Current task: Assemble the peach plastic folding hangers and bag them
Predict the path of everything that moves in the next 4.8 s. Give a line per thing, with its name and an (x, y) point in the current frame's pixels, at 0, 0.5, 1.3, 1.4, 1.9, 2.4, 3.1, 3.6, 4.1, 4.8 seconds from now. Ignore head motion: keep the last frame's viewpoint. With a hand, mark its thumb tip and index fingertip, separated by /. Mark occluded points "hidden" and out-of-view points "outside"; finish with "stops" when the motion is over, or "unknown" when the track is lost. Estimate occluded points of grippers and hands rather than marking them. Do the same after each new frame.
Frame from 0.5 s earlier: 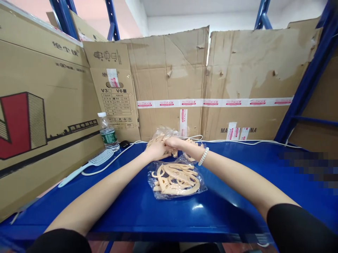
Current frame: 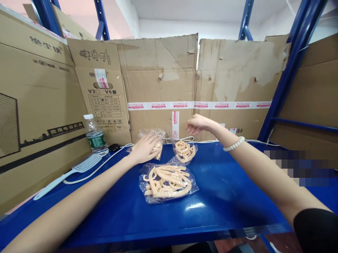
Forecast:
small clear bag of peach hooks: (184, 150) (184, 149) (175, 148) stops
clear plastic bag: (168, 182) (168, 182) (168, 182) (168, 182) (168, 182) (173, 184) (173, 187) (175, 188) (175, 186) (177, 186)
left hand: (160, 151)/(163, 142) (173, 140)/(168, 132) (181, 156)/(182, 147) (181, 156)/(180, 148) (171, 155)/(169, 146) (156, 200)/(169, 167) (160, 204)/(172, 168) (163, 202)/(172, 168) (162, 202)/(171, 167) (165, 172)/(168, 173)
right hand: (185, 126)/(185, 130) (185, 145)/(190, 147) (177, 157)/(177, 150) unknown

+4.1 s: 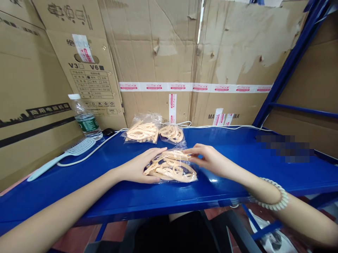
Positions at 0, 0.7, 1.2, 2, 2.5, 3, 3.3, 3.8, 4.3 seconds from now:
clear plastic bag: (171, 166) (173, 166) (172, 173) (163, 169) (163, 169) (164, 169) (164, 169) (162, 167) (163, 170)
peach folding hanger: hidden (182, 164) (186, 170) (222, 148) (207, 150) (212, 151) stops
peach folding hanger: hidden hidden hidden (173, 174) (173, 174) (167, 175) (166, 173) (170, 169) (214, 151)
peach folding hanger: hidden hidden hidden hidden hidden hidden hidden (202, 170) (205, 149)
left hand: (158, 180)/(167, 149) (161, 153)/(164, 155) (167, 160)/(177, 155) (154, 160)/(164, 154) (151, 169)/(149, 157) (151, 177)/(155, 170) (157, 179)/(159, 167) (160, 179)/(161, 163) (143, 175)/(147, 177)
right hand: (189, 157)/(181, 154) (207, 170)/(195, 163) (217, 177)/(205, 170) (237, 149)/(228, 146) (208, 164)/(200, 161) unknown

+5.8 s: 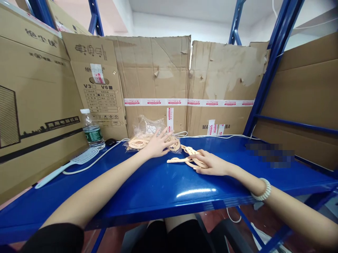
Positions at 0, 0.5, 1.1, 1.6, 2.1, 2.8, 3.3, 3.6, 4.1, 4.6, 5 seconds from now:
peach folding hanger: (187, 161) (186, 171) (186, 169) (176, 169) (171, 167) (172, 148) (177, 152) (175, 156) (177, 169) (168, 157) (167, 158)
peach folding hanger: (190, 151) (189, 155) (188, 154) (181, 154) (172, 155) (178, 152) stops
left hand: (169, 149)/(177, 142) (172, 145)/(170, 143) (169, 146)/(168, 143) (165, 146)/(164, 141) (166, 180)/(165, 166) (154, 153)/(157, 154) (160, 157)/(166, 157) (168, 157)/(168, 148) (178, 181)/(176, 165) (171, 162)/(165, 155) (169, 160)/(165, 156)
right hand: (197, 172)/(188, 158) (198, 178)/(186, 166) (196, 175)/(186, 163) (188, 175)/(178, 164) (179, 177)/(169, 163) (185, 154)/(181, 153) (186, 143)/(183, 146) (178, 154)/(176, 157) (175, 158)/(172, 156) (180, 159)/(180, 162) (184, 150)/(183, 150)

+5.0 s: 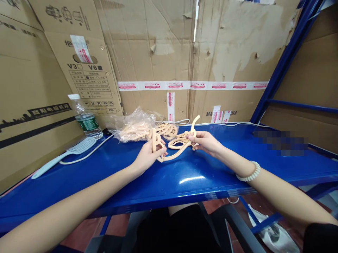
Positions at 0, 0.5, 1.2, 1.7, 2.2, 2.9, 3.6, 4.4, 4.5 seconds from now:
peach folding hanger: (168, 147) (164, 167) (161, 172) (158, 173) (160, 158) (163, 161) (166, 160) (162, 151) (162, 151)
peach hanger arm with clip: hidden hidden (190, 144) (204, 139) (199, 143) (196, 147) stops
left hand: (170, 149)/(165, 145) (177, 154)/(176, 156) (175, 156)/(175, 165) (175, 158)/(176, 167) (164, 142)/(170, 141) (167, 144)/(170, 142) (169, 145)/(170, 140) (166, 143)/(165, 149) (167, 144)/(164, 149)
right hand: (186, 138)/(186, 138) (178, 156)/(177, 152) (177, 154)/(176, 155) (189, 144)/(185, 147) unknown

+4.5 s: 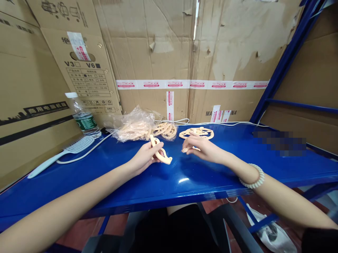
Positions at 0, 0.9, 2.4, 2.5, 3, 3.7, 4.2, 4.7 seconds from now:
peach folding hanger: (160, 150) (169, 151) (166, 158) (165, 159) (154, 164) (163, 154) (164, 157) (161, 154)
curved peach hanger arm: hidden hidden (188, 160) (188, 160) (184, 151) (184, 151) hidden hidden
peach hanger hook: hidden hidden hidden hidden hidden (170, 149) (174, 145) (179, 144)
left hand: (165, 144)/(162, 148) (172, 155)/(173, 146) (165, 154)/(168, 154) (164, 154)/(166, 157) (166, 146)/(166, 152) (158, 139)/(157, 143) (162, 141)/(157, 137) (175, 163)/(170, 162)
right hand: (186, 151)/(184, 152) (177, 159)/(172, 158) (175, 151)/(174, 158) (174, 152)/(174, 159) (188, 134)/(185, 139) (191, 149)/(186, 149) (177, 170)/(173, 165) (175, 164)/(173, 160)

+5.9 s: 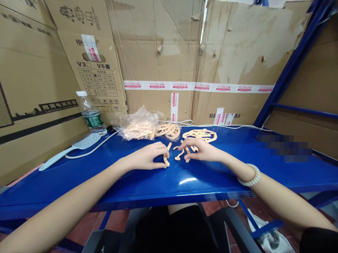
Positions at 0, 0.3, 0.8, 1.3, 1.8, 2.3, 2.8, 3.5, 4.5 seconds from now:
peach folding hanger: hidden hidden hidden hidden hidden (215, 129) (213, 114) (172, 141) (169, 144)
left hand: (168, 166)/(170, 162) (168, 161)/(166, 160) (165, 161)/(166, 159) (165, 159)/(167, 156) (164, 155)/(166, 154) (163, 151)/(167, 150) (165, 150)/(168, 146) (174, 138)/(175, 137) (164, 130)/(166, 129)
right hand: (182, 161)/(178, 153) (188, 163)/(187, 159) (200, 160)/(196, 153) (201, 132)/(198, 127) (199, 127)/(197, 123) (215, 139)/(208, 124) (213, 120)/(212, 115) (173, 150)/(171, 149) (180, 141)/(183, 140)

